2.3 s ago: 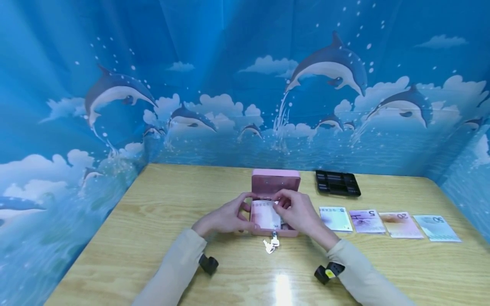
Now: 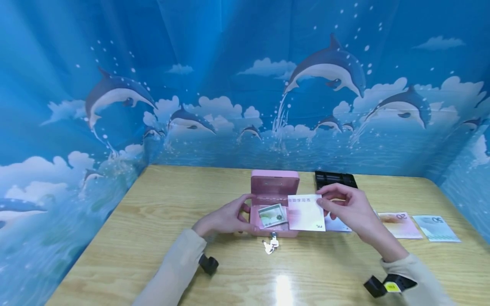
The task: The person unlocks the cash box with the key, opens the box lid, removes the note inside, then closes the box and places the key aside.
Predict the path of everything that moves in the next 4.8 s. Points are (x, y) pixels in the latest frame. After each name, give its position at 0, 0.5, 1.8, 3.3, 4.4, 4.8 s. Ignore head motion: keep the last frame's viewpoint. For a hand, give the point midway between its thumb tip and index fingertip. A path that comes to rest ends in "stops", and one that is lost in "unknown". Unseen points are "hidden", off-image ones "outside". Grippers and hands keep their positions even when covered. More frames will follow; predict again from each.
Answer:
folded pale pink and white banknote: (306, 212) (323, 224) (346, 253) (335, 248) stops
right hand: (317, 197) (332, 207) (352, 237) (352, 224) (321, 206) (305, 206)

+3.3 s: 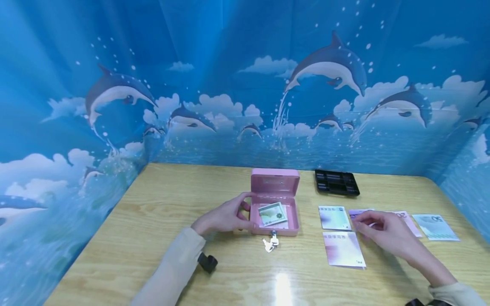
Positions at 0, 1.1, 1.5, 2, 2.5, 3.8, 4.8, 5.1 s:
right hand: (352, 223) (321, 204) (305, 205) (290, 205) (281, 205) (273, 204) stops

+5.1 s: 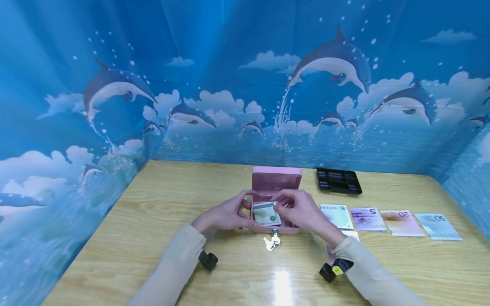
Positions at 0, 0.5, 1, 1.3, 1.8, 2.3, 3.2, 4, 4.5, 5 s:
folded green banknote: (266, 214) (269, 212) (273, 209) (277, 208) (286, 207) (296, 208) (322, 208) (356, 213) (377, 225) (384, 236)
right hand: (273, 206) (277, 203) (282, 201) (286, 199) (296, 197) (307, 198) (335, 197) (368, 201) (386, 215) (395, 225)

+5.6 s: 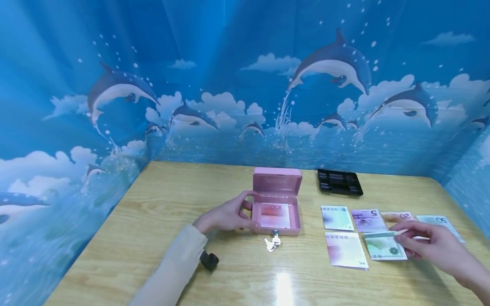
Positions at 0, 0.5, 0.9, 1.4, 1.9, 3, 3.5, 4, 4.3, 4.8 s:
right hand: (394, 235) (389, 238) (389, 239) (394, 239) (389, 231) (349, 219) (329, 218) (307, 214) (298, 211) (283, 207)

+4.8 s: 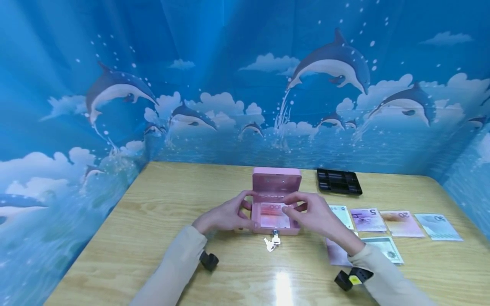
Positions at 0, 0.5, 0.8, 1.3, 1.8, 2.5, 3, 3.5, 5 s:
folded red 100 banknote: (274, 215) (274, 215) (270, 215) (268, 215) (267, 216) (267, 216) (267, 215) (266, 215) (278, 204)
right hand: (282, 207) (272, 208) (266, 207) (271, 206) (273, 206) (272, 210) (271, 213) (270, 212) (283, 194)

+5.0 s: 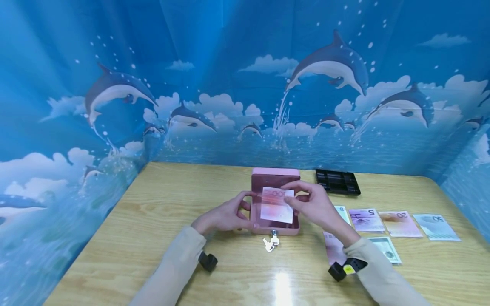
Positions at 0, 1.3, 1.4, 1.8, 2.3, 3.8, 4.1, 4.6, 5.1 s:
folded red 100 banknote: (277, 205) (296, 208) (298, 208) (309, 207) (326, 208) (386, 219) (398, 222) (411, 226) (424, 234)
right hand: (282, 195) (301, 195) (303, 195) (315, 194) (332, 194) (396, 206) (408, 209) (421, 212) (432, 217)

